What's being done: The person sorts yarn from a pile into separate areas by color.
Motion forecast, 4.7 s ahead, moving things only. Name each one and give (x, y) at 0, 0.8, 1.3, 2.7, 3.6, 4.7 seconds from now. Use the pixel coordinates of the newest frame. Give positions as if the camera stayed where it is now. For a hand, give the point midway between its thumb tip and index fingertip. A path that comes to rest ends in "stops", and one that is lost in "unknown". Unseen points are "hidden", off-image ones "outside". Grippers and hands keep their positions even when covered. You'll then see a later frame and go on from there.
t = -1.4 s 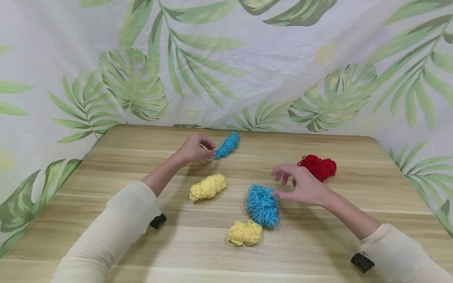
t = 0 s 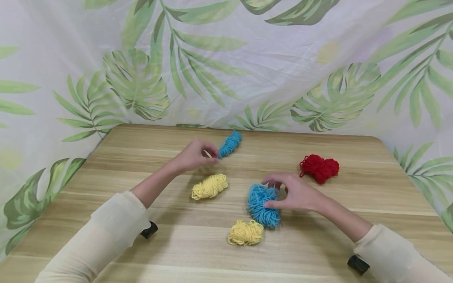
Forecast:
large blue yarn bundle: (263, 205) (262, 203) (262, 200) (260, 183) (259, 172) (260, 164)
left hand: (211, 159) (212, 167) (213, 170) (212, 173) (212, 177) (213, 183)
right hand: (254, 194) (252, 196) (255, 195) (254, 178) (254, 167) (256, 158)

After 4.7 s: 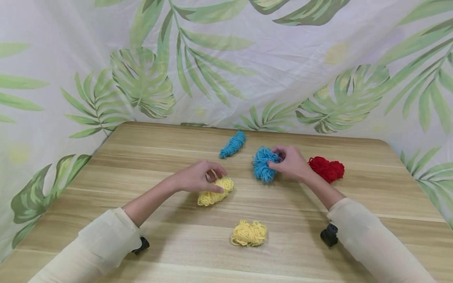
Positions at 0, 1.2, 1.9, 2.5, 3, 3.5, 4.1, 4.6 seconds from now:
large blue yarn bundle: (265, 164) (263, 156) (256, 149) (253, 146) stops
elongated yellow yarn bundle: (216, 193) (216, 193) (216, 192) (216, 192) (216, 193) (216, 192) (216, 188) (216, 183)
right hand: (260, 159) (258, 150) (252, 144) (250, 141) (250, 142) (253, 141) (257, 144) (258, 148)

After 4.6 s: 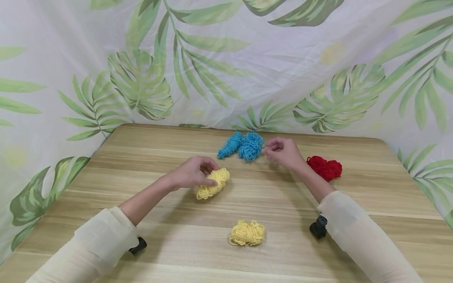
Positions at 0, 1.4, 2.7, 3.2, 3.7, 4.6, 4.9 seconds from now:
elongated yellow yarn bundle: (214, 184) (203, 176) (190, 169) (189, 168) (187, 166) (179, 164) (175, 164)
left hand: (210, 178) (199, 170) (185, 162) (184, 161) (182, 160) (174, 158) (171, 157)
right hand: (256, 149) (255, 164) (254, 168) (254, 169) (254, 170) (250, 178) (249, 183)

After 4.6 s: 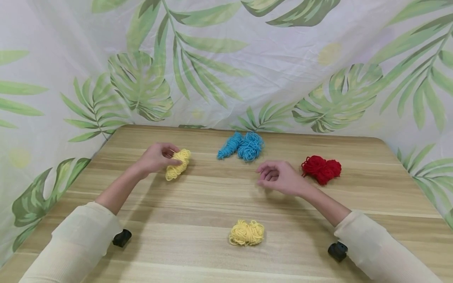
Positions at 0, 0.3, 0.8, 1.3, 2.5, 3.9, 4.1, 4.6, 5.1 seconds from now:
elongated yellow yarn bundle: (178, 164) (175, 164) (169, 164) (165, 164) stops
short plump yellow yarn bundle: (247, 233) (247, 233) (247, 233) (247, 233) (247, 232) (243, 226) (241, 220) (237, 210) (233, 202)
left hand: (174, 158) (171, 157) (164, 157) (161, 157) (159, 156) (157, 154) (156, 154) (152, 148) (150, 146)
right hand: (249, 178) (248, 183) (245, 191) (244, 203) (244, 227) (242, 219) (240, 214) (236, 204) (233, 197)

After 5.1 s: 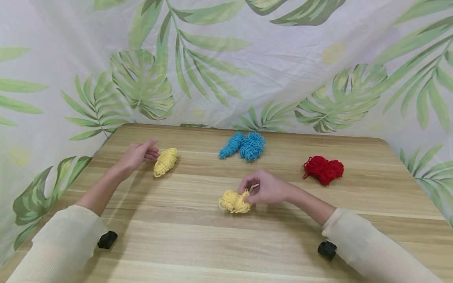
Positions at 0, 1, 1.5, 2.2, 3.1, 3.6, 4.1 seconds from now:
short plump yellow yarn bundle: (235, 202) (225, 186) (219, 180) (213, 174) (199, 167) (193, 162) (189, 162)
left hand: (151, 145) (156, 152) stops
right hand: (235, 197) (225, 184) (218, 179) (212, 173) (198, 167) (193, 163) (187, 162)

